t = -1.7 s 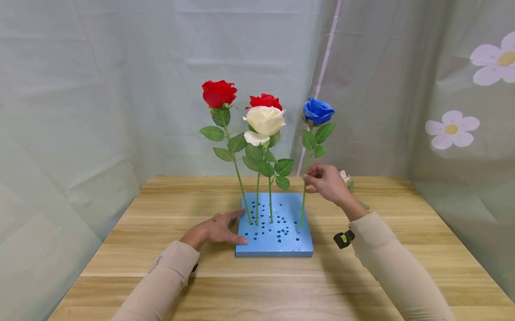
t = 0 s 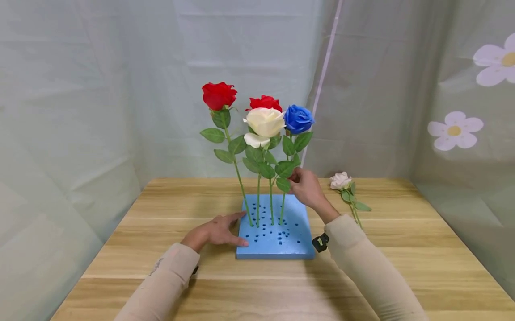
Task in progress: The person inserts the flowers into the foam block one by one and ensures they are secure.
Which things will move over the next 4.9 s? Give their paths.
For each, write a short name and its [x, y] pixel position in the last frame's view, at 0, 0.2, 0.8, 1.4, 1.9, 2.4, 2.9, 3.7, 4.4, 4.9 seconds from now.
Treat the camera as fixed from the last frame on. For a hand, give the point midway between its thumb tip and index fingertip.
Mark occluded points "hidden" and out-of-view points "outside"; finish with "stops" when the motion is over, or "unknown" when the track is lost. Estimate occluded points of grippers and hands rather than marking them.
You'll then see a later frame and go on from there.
blue rose: [289, 160] [289, 162] [286, 165] [286, 167] [291, 169] [287, 171] [292, 169] [287, 170] [292, 169] [289, 171]
right hand: [277, 180] [276, 181] [272, 188] [274, 193] [276, 196] [274, 197] [277, 195] [273, 195] [279, 196] [276, 199]

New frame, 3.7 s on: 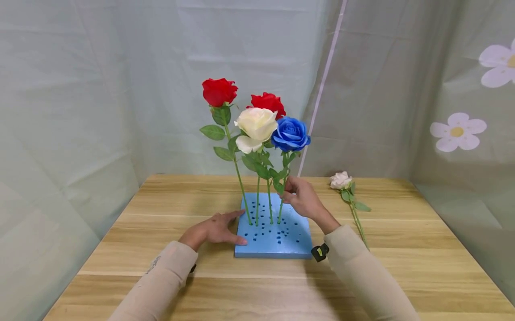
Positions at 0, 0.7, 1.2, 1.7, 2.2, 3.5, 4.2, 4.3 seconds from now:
blue rose: [286, 169] [292, 167] [288, 170] [294, 168] [296, 165] [301, 162] [294, 168] [293, 169]
right hand: [273, 194] [278, 194] [276, 198] [274, 196] [278, 192] [281, 187] [277, 196] [277, 196]

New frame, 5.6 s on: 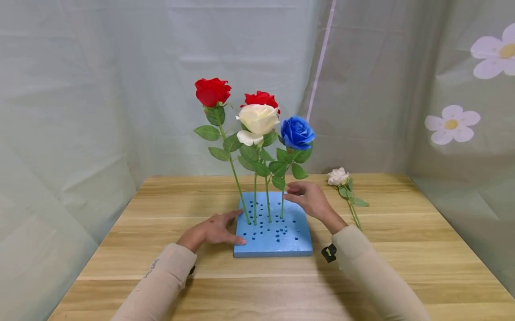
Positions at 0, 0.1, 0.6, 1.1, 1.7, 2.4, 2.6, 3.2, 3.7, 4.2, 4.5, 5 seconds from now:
pale pink rose: [351, 206] [351, 206] [351, 206] [351, 206] [351, 206] [351, 206] [351, 206] [351, 206] [350, 208] [346, 201] [344, 193] [341, 181]
right hand: [277, 192] [280, 191] [294, 190] [312, 191] [329, 196] [342, 201] [344, 203] [348, 210] [344, 217] [337, 211] [335, 205] [330, 196]

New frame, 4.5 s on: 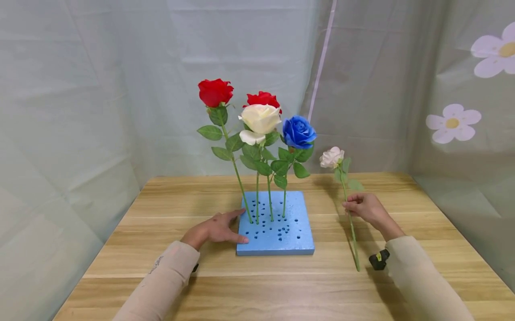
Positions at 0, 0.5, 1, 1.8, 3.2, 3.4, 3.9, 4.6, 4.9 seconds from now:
pale pink rose: [345, 192] [341, 180] [339, 172] [337, 164] [334, 154] [332, 154] [324, 154] [317, 155] [315, 156]
right hand: [336, 204] [331, 195] [329, 188] [324, 180] [319, 172] [316, 171] [308, 171] [303, 172] [301, 173]

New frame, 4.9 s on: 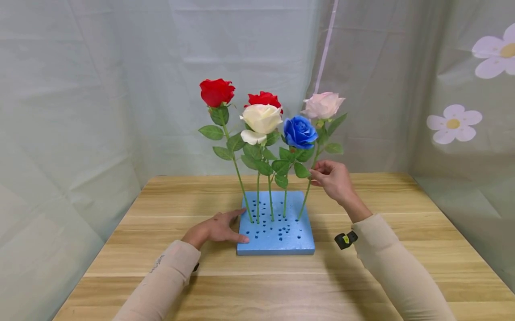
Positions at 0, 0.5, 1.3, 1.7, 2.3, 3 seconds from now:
pale pink rose: [317, 156] [312, 159] [308, 161] [308, 161] [303, 163] [309, 161]
right hand: [302, 172] [300, 176] [296, 180] [295, 181] [289, 182] [295, 180]

